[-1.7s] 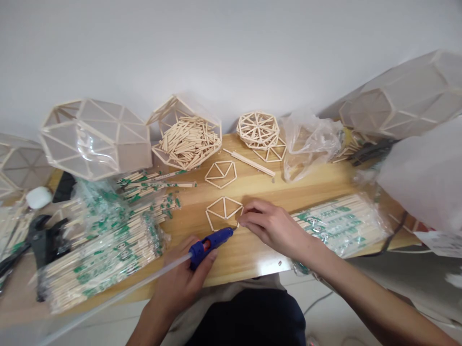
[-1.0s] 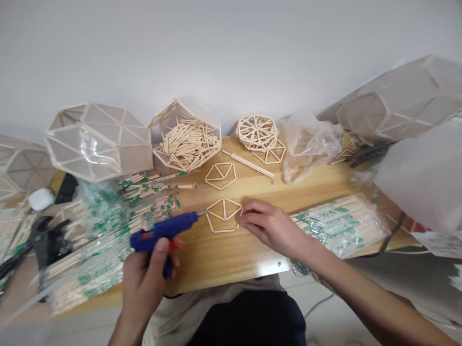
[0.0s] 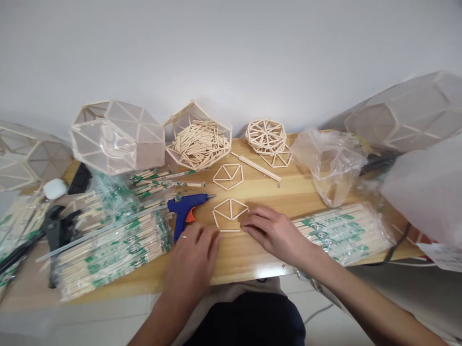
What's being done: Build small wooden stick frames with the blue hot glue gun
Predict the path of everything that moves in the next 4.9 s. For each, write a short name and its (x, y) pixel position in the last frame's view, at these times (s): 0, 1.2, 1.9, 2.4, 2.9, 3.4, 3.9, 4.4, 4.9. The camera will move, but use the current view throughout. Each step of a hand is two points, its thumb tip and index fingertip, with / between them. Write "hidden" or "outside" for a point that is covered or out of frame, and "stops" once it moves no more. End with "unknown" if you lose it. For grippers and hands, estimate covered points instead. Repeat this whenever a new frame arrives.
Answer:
left hand: (216, 233)/(216, 234) (225, 230)/(230, 231) (226, 230)/(230, 230) (226, 230)/(230, 230) (226, 230)/(230, 231) (226, 229)/(230, 231) (218, 230)/(220, 225) (219, 231)/(225, 228) (220, 229)/(226, 230)
right hand: (244, 226)/(242, 229) (245, 227)/(240, 230) (246, 226)/(241, 230) (246, 230)/(241, 230) (287, 227)/(278, 231) (277, 213)/(263, 211) (255, 204)/(255, 208) (248, 192)/(243, 191) (243, 221)/(243, 225)

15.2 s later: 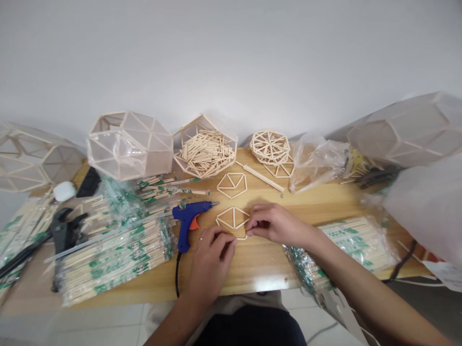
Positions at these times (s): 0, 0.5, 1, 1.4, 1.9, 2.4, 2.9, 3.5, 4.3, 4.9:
blue hot glue gun: (188, 214) (188, 214) (188, 214) (188, 214) (188, 214) (188, 214) (188, 214) (190, 212) (165, 244) (202, 246)
left hand: (231, 238)/(234, 243) (231, 239)/(234, 242) (227, 239)/(231, 242) (225, 238)/(229, 241) (226, 236)/(229, 240) (226, 236)/(228, 240) (218, 235)/(220, 233) (189, 226)/(181, 228) (176, 251)/(180, 247) (206, 252)/(204, 257)
right hand: (247, 232)/(248, 234) (245, 229)/(248, 229) (248, 191)/(244, 190) (246, 189)/(244, 193) (252, 178)/(254, 184) (252, 176)/(254, 180) (260, 169)/(260, 183) (254, 176)/(254, 183) (249, 186)/(254, 185) (251, 198)/(246, 199)

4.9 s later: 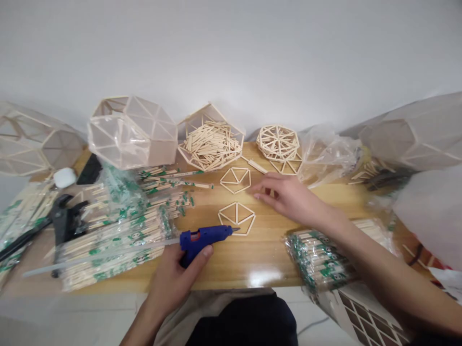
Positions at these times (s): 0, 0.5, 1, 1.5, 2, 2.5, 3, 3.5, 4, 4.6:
blue hot glue gun: (203, 239) (212, 243) (214, 244) (217, 245) (215, 244) (214, 244) (220, 249) (218, 251) (217, 249) (182, 215)
left hand: (207, 246)/(204, 251) (219, 244)/(216, 246) (220, 245)/(215, 248) (224, 248)/(218, 252) (221, 248)/(216, 249) (220, 247)/(215, 246) (226, 250)/(218, 260) (225, 255)/(213, 268) (223, 251)/(215, 257) (194, 221)/(185, 232)
right hand: (255, 194)/(250, 195) (249, 225)/(248, 224) (249, 226)/(249, 226) stops

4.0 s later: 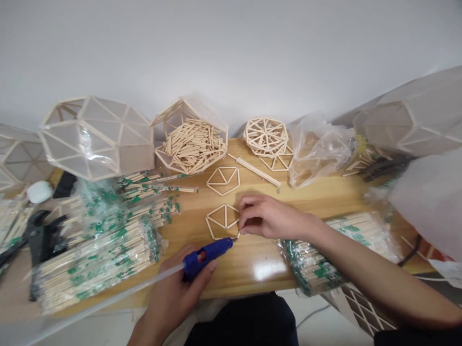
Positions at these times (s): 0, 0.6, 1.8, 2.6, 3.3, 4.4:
blue hot glue gun: (205, 257) (167, 223) (178, 220) stops
left hand: (211, 259)/(205, 264) (180, 229)/(173, 240) (218, 242)/(227, 239) (221, 241)/(228, 239) stops

